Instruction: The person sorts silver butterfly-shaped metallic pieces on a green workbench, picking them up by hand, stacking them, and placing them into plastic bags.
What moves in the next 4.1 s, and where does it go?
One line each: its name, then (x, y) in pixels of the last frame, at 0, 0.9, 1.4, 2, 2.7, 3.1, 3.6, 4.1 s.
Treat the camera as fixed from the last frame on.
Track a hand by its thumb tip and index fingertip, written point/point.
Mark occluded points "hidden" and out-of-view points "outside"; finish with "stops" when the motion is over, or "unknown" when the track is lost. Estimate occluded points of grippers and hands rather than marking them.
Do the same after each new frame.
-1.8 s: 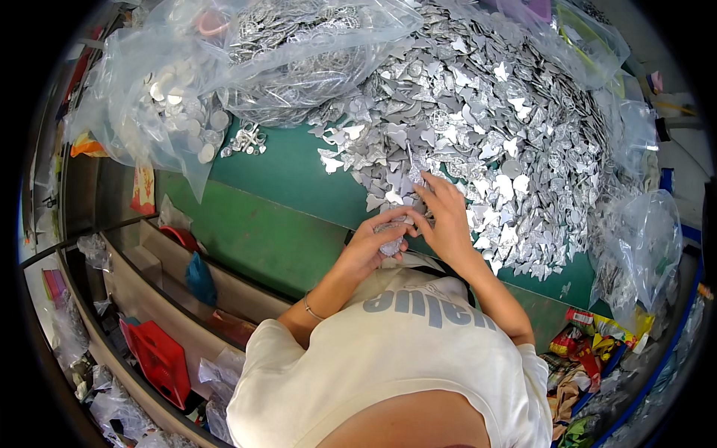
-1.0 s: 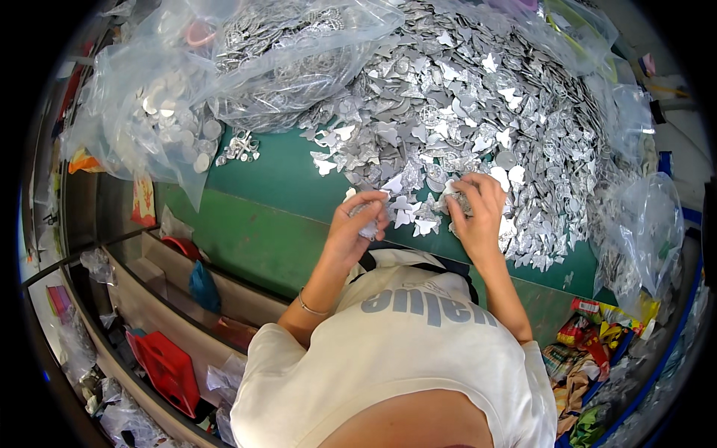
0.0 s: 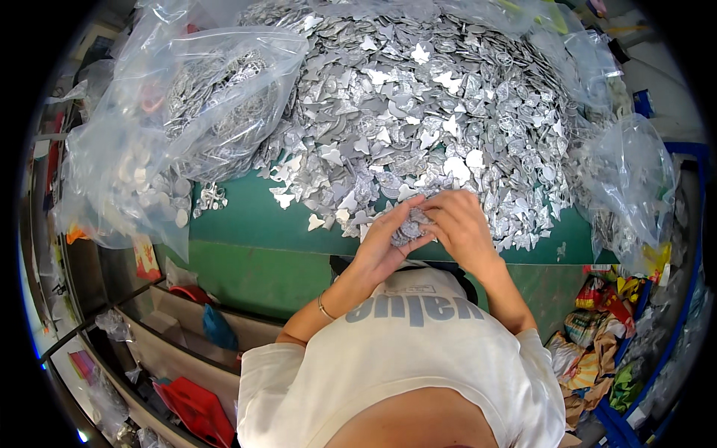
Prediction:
stack of round silver discs: (410, 227) (415, 230) (420, 232) (419, 237) (467, 223) (452, 213) (503, 235) (518, 239)
left hand: (406, 206)/(420, 198) (416, 215)/(425, 204) (416, 210)/(429, 210) (422, 222)/(433, 218) (472, 236)/(478, 200) (451, 202)/(469, 180) (446, 175)/(442, 160) (462, 183)/(463, 165)
right hand: (430, 221)/(435, 211) (463, 190)/(466, 181) (450, 214)/(452, 207) (458, 188)/(464, 185) (476, 199)/(459, 180) (468, 191)/(454, 182) (519, 215)/(509, 210) (532, 223)/(524, 214)

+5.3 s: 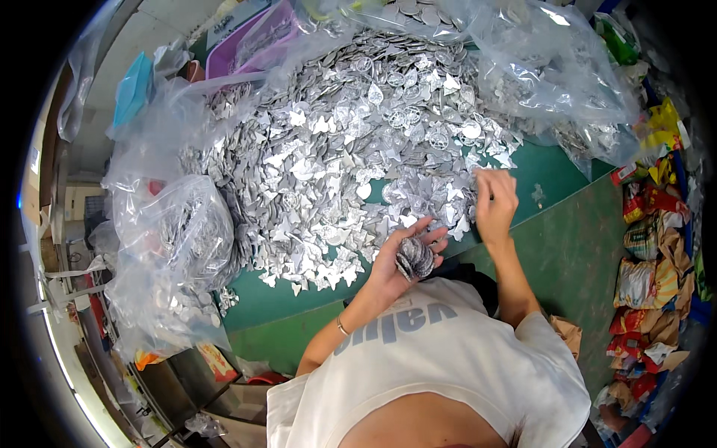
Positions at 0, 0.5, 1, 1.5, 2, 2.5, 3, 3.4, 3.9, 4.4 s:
stack of round silver discs: (414, 258) (410, 242) (407, 238) (390, 237) (298, 240) (294, 251) (298, 257) (297, 260) (312, 254) (301, 277)
left hand: (411, 225)/(429, 220) (393, 207)/(407, 214) (395, 210)/(407, 200) (372, 213)/(383, 211) (271, 230)/(272, 218) (266, 245)/(269, 218) (269, 247)/(276, 221) (268, 250)/(275, 223) (286, 245)/(294, 224) (281, 269)/(282, 268)
right hand: (480, 179)/(477, 176) (469, 138)/(484, 133) (445, 190)/(449, 186) (437, 199)/(434, 196) (422, 197)/(417, 196) (363, 235)/(350, 224) (313, 229)/(303, 222) (310, 229)/(298, 219) (310, 231)/(305, 224) (211, 244)/(202, 241)

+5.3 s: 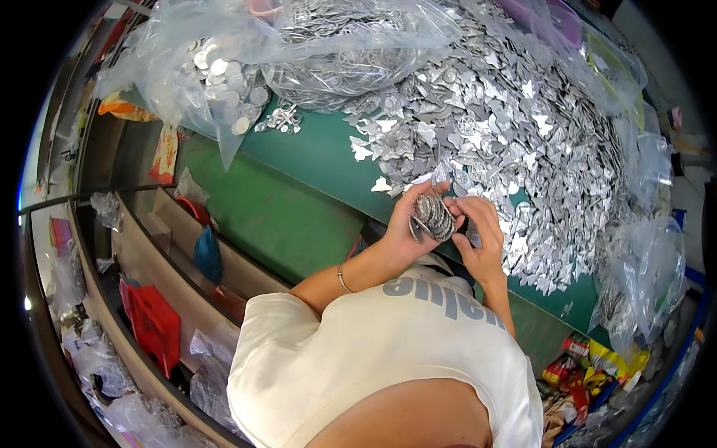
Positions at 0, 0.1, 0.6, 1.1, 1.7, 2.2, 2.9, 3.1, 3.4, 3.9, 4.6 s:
stack of round silver discs: (432, 217) (433, 217) (374, 180) (192, 74) hidden hidden hidden hidden hidden hidden hidden
left hand: (423, 180)/(437, 190) (423, 180)/(436, 193) (357, 155)/(368, 161) (167, 89)/(172, 72) (180, 63)/(184, 57) (383, 156)/(383, 123) (431, 180)/(440, 172) (441, 188)/(455, 179) (496, 259)/(526, 233) (475, 229)/(497, 192) (486, 213)/(504, 187)
right hand: (452, 230)/(461, 203) (449, 233)/(459, 204) (468, 220)/(466, 207) (464, 218)/(459, 213) (500, 213)/(496, 209) (466, 235)/(474, 211) (570, 227)/(578, 222) (549, 245)/(567, 242) (524, 229)/(556, 226) (497, 196)/(507, 181) (536, 230)/(559, 200)

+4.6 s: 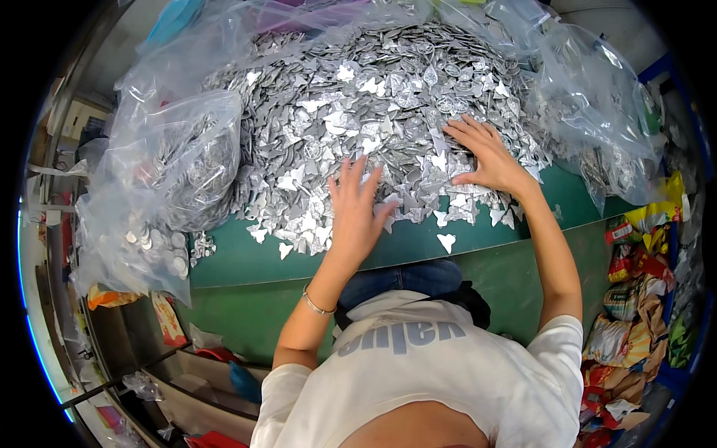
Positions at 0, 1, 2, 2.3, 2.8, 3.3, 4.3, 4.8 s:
handful of silver butterfly-shaped pieces: hidden hidden hidden hidden hidden (478, 191) (493, 174) (499, 166)
left hand: (389, 202)/(381, 168) (397, 189)/(405, 163) (369, 232)/(372, 216) (378, 243)/(376, 222) (392, 250)/(390, 227) (401, 186)/(399, 163) (422, 159)/(413, 137) (391, 122)/(388, 121)
right hand: (455, 176)/(449, 130) (509, 121)/(512, 117) (448, 163)/(457, 146) (454, 159)/(456, 153) (470, 171)/(461, 169) (483, 178)/(482, 179) (445, 164)/(459, 155) (504, 146)/(498, 145)

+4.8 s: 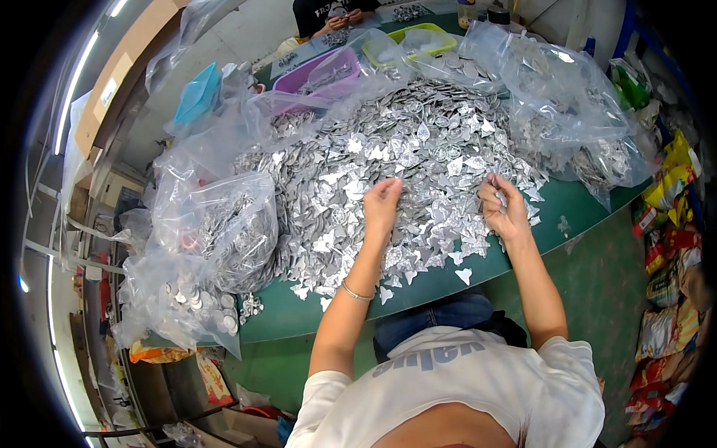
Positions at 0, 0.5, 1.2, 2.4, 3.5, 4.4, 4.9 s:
handful of silver butterfly-shaped pieces: (499, 197) (491, 201) (479, 208) (503, 212) (494, 221) (486, 210) hidden
left hand: (400, 181)/(398, 181) (386, 205)/(385, 194) (377, 192)/(374, 189) (416, 229)/(418, 219) (422, 229)/(420, 219) (393, 222)/(396, 209) (435, 252)/(447, 253)
right hand: (499, 178)/(493, 178) (445, 219)/(450, 203) (474, 187)/(464, 187) (489, 204)/(485, 206) (482, 200)/(474, 191) (476, 195)/(470, 188) (453, 232)/(458, 220)

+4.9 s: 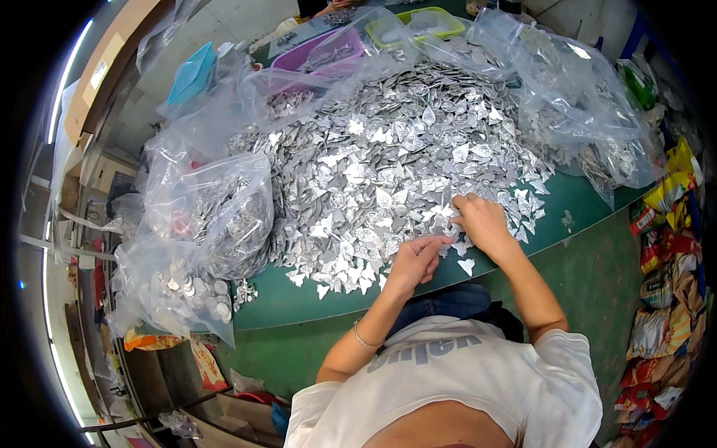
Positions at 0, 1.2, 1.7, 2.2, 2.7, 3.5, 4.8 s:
handful of silver butterfly-shaped pieces: hidden (437, 255) (437, 258) (444, 256) (438, 264) (413, 269) hidden
left hand: (438, 240)/(449, 242) (430, 238)/(438, 231) (438, 246)/(442, 226) (439, 235)/(452, 223) (436, 238)/(445, 235) (425, 257)/(432, 252) (379, 242)/(371, 231)
right hand: (456, 220)/(461, 208) (476, 214)/(480, 209) (486, 204)/(494, 196) (488, 208)/(487, 200) (467, 200)/(470, 188) (448, 228)/(451, 211) (450, 212)/(450, 204)

